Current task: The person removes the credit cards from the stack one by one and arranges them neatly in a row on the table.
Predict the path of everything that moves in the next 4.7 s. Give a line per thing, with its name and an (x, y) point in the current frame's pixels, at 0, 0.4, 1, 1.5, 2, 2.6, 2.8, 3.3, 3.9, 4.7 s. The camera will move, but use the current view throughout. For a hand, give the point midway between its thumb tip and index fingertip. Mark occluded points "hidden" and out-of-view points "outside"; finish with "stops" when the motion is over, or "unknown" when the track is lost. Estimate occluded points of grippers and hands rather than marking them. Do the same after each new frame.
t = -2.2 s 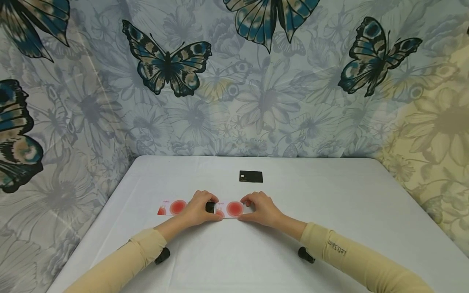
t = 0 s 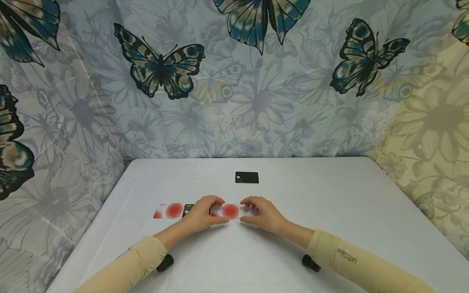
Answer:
left hand: (233, 213) (240, 210) (247, 194) (247, 186) (245, 182) (245, 178) stops
right hand: (247, 213) (252, 212) (262, 200) (265, 190) (267, 182) (264, 179) stops

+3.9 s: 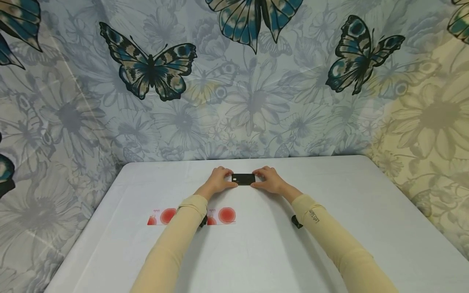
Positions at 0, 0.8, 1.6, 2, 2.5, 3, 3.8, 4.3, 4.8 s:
plain black chip card: (243, 179) (245, 179) (248, 179) (250, 185) (252, 193) (254, 202) (253, 212) stops
left hand: (241, 180) (243, 178) (245, 180) (247, 186) (248, 194) (250, 204) (249, 213) stops
right hand: (259, 179) (261, 178) (264, 180) (266, 184) (269, 193) (270, 202) (270, 212) stops

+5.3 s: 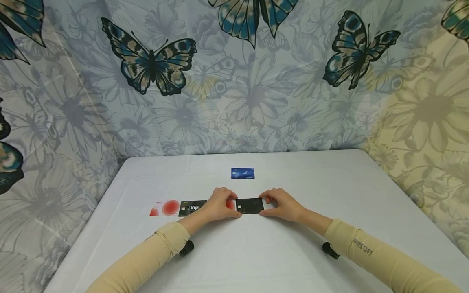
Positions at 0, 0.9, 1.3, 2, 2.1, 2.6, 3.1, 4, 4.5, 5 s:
left hand: (246, 208) (248, 204) (247, 200) (243, 184) (243, 182) (241, 176) (240, 174) stops
right hand: (266, 207) (263, 206) (259, 202) (257, 188) (256, 186) (259, 178) (258, 174) stops

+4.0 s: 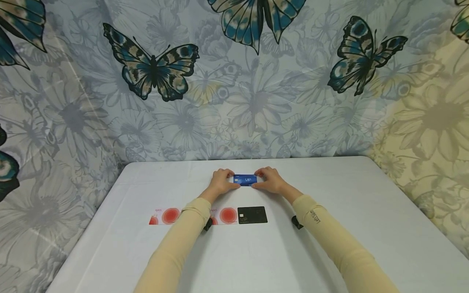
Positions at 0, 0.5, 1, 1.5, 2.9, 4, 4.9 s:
blue VIP card: (245, 180) (245, 179) (246, 178) (245, 177) (253, 200) (268, 214) (281, 213)
left hand: (243, 181) (243, 180) (243, 179) (243, 178) (250, 201) (263, 216) (276, 215)
right hand: (261, 180) (260, 179) (260, 179) (259, 179) (268, 201) (284, 215) (297, 214)

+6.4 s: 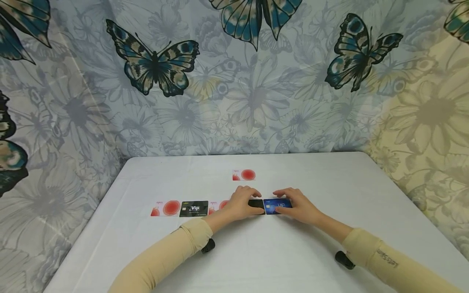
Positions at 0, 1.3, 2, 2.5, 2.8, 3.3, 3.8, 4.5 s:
left hand: (269, 204) (243, 191) (239, 179) (240, 176) stops
right hand: (282, 202) (259, 190) (260, 177) (259, 176) stops

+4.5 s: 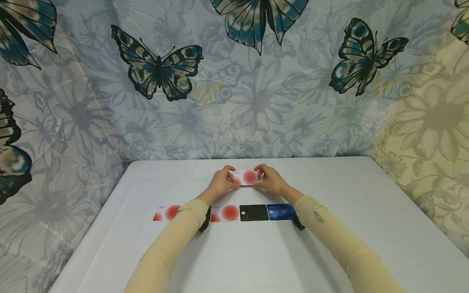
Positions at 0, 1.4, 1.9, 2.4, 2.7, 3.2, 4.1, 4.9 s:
white card with red circle: (245, 177) (247, 197) (247, 206) (252, 211) (261, 213) (278, 213) (306, 212) (313, 211)
left hand: (244, 178) (243, 198) (244, 208) (249, 213) (258, 217) (275, 216) (303, 215) (309, 213)
right hand: (260, 178) (263, 199) (263, 207) (269, 212) (277, 215) (294, 215) (322, 214) (329, 211)

